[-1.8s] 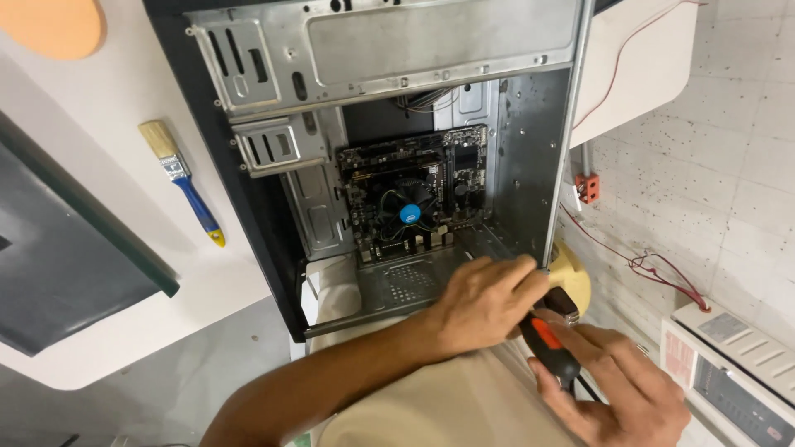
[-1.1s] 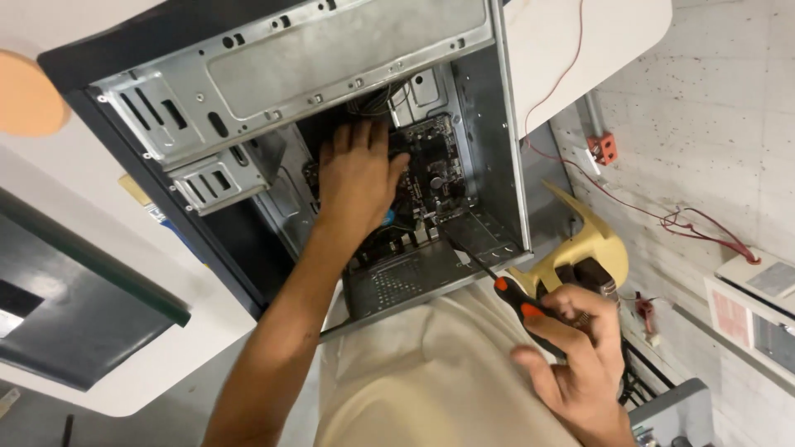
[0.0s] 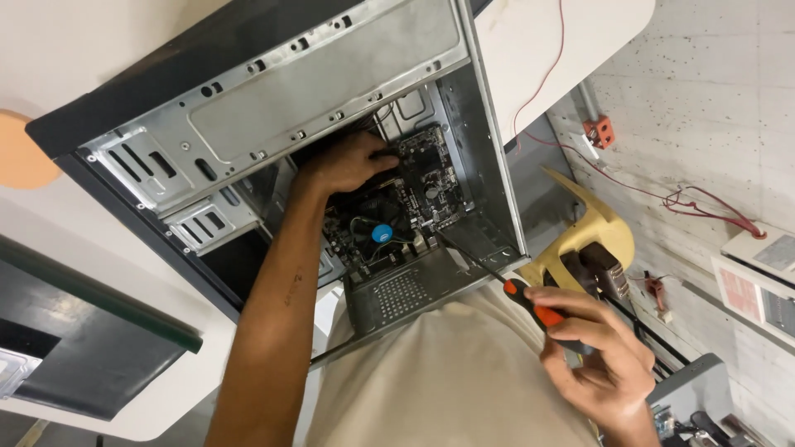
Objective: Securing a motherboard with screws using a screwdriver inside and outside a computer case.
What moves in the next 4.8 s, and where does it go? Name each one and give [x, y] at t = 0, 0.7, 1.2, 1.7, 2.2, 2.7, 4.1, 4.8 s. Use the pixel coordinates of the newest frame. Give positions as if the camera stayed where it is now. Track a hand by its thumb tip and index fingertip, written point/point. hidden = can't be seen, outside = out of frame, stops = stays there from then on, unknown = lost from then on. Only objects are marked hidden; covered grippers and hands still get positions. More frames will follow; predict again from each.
left hand: [398, 159]/[388, 166] [400, 154]/[394, 150] [399, 151]/[393, 147] [400, 152]/[391, 163] [395, 145]/[384, 148] [396, 147]/[388, 137] [396, 148]/[390, 147] [394, 148]/[387, 149]
right hand: [543, 332]/[551, 329] [534, 342]/[552, 327] [528, 346]/[594, 320] [546, 336]/[573, 336] [568, 330]/[574, 311] [536, 326]/[576, 309] [529, 340]/[539, 318] [545, 359]/[552, 333]

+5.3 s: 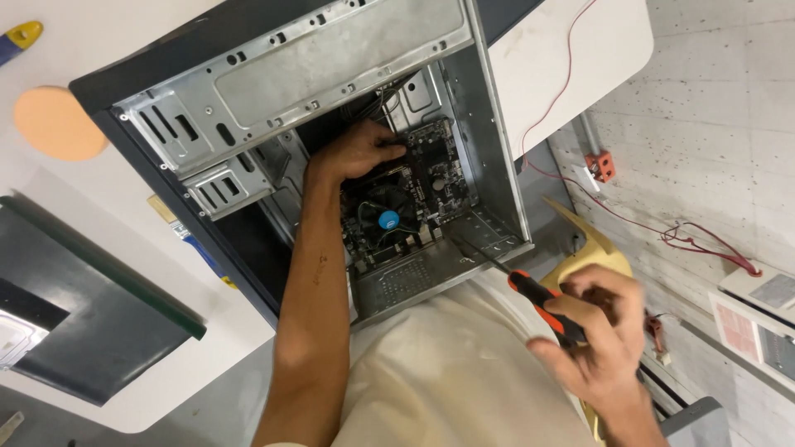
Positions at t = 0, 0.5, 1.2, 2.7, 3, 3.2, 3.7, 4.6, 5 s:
black and orange screwdriver: [515, 279] [507, 270] [491, 278] [675, 289] [693, 240] [702, 216] [724, 166] [667, 206] [643, 216]
black motherboard with CPU fan: [399, 197] [395, 198] [394, 198] [388, 188] [382, 193] [381, 198] [358, 204] [388, 189] [387, 184]
left hand: [406, 151]/[398, 154] [407, 151]/[381, 166] [404, 149]/[393, 157] [394, 135]/[370, 115] [389, 138]/[355, 133] [377, 151]/[334, 124] [330, 167]/[326, 183] [393, 147]/[363, 133] [397, 145]/[364, 125]
right hand: [536, 331]/[550, 300] [535, 328]/[522, 262] [521, 332]/[504, 267] [713, 341]/[694, 289] unknown

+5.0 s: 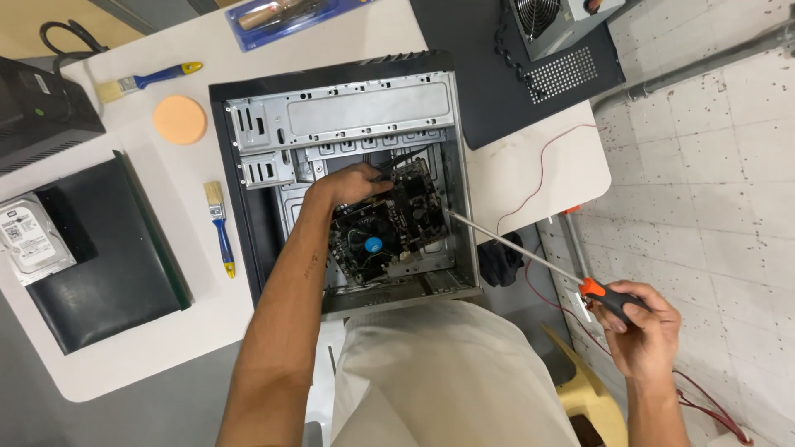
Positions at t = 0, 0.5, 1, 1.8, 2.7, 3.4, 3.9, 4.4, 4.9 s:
black and orange screwdriver: [574, 278] [568, 269] [561, 254] hidden hidden hidden hidden hidden hidden
black motherboard with CPU fan: [383, 221] [382, 217] [364, 219] [364, 219] [364, 219] [376, 213] [380, 216] [372, 231] [387, 231]
left hand: [395, 183]/[377, 172] [386, 180]/[384, 176] [417, 235]/[417, 226] [254, 276]/[251, 274] [236, 296]/[240, 280] [336, 220]/[323, 235] [317, 221]/[320, 237] [318, 243]/[312, 247] [303, 239]/[317, 228]
right hand: [626, 307]/[615, 289] [620, 298]/[610, 281] [614, 271]/[603, 257] [490, 222]/[492, 219] [398, 222]/[396, 216] [417, 206]/[423, 176] [415, 194]/[429, 165] [397, 206]/[437, 175] [455, 201]/[468, 179]

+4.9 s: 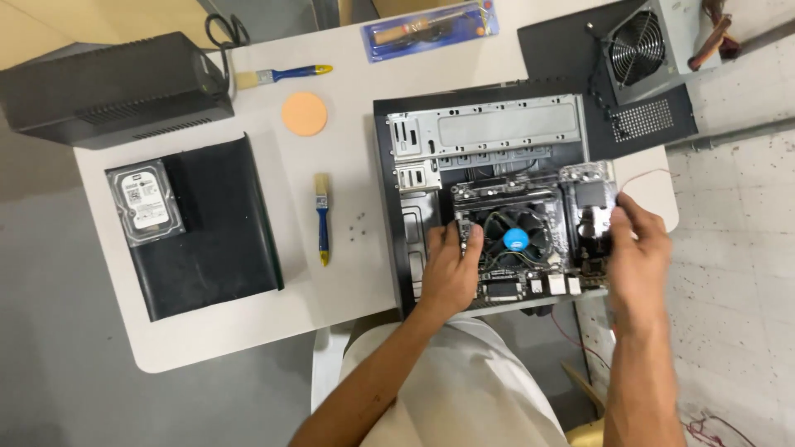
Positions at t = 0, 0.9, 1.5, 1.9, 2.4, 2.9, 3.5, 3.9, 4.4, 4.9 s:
black motherboard with CPU fan: [532, 232] [311, 290] [212, 288] [202, 285] [189, 287] [189, 287] [219, 278] stops
small silver screws: [358, 227] [358, 227] [358, 227] [358, 227] [358, 227] [358, 227] [356, 229] [354, 230] [353, 231] [286, 196]
left hand: [475, 227]/[454, 225] [192, 355]/[210, 316] [132, 308]/[147, 302] [133, 300]/[136, 292] [123, 312]/[109, 301] [120, 323]/[115, 306] [116, 371]/[118, 364] [167, 383]/[170, 380] [147, 375]/[153, 373] [109, 324]/[122, 327]
right hand: [617, 210]/[619, 194] [381, 248]/[364, 223] [257, 264]/[268, 245] [228, 281]/[252, 253] [204, 286]/[234, 258] [203, 292]/[232, 261] [340, 234]/[352, 216] [351, 232]/[348, 218] [354, 232]/[342, 232] [277, 195]/[271, 192]

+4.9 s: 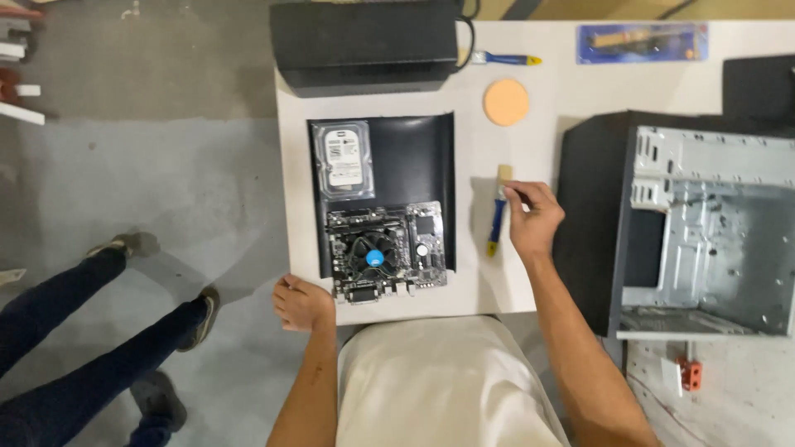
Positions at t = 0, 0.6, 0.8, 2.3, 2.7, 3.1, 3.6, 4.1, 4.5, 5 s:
small silver screws: [506, 189] [405, 121] [402, 119] [408, 125] stops
right hand: [506, 187]/[506, 184] [403, 122]/[401, 124] [401, 124]/[398, 122] [466, 175]/[468, 175] [412, 119]/[412, 119] [417, 132]/[417, 123] [421, 132]/[421, 121] [429, 138]/[420, 115] [420, 131]/[419, 116] [417, 132]/[417, 112]

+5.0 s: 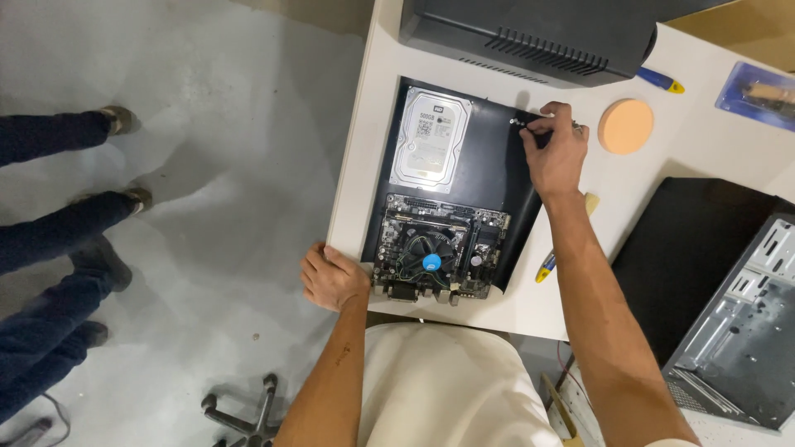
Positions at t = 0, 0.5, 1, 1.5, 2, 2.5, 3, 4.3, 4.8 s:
left hand: [324, 248]/[322, 248] [326, 252]/[324, 254] [330, 258]/[325, 258] [370, 300]/[374, 284] [363, 308]/[372, 296] [375, 234]/[377, 226] [382, 227]/[384, 220] [377, 235]/[380, 227] [376, 231]/[379, 225]
right hand: [525, 134]/[543, 115] [543, 207]/[544, 199] [497, 296]/[501, 293] [499, 312]/[514, 301] [490, 326]/[507, 317] [485, 258]/[482, 253] [471, 239]/[471, 234] stops

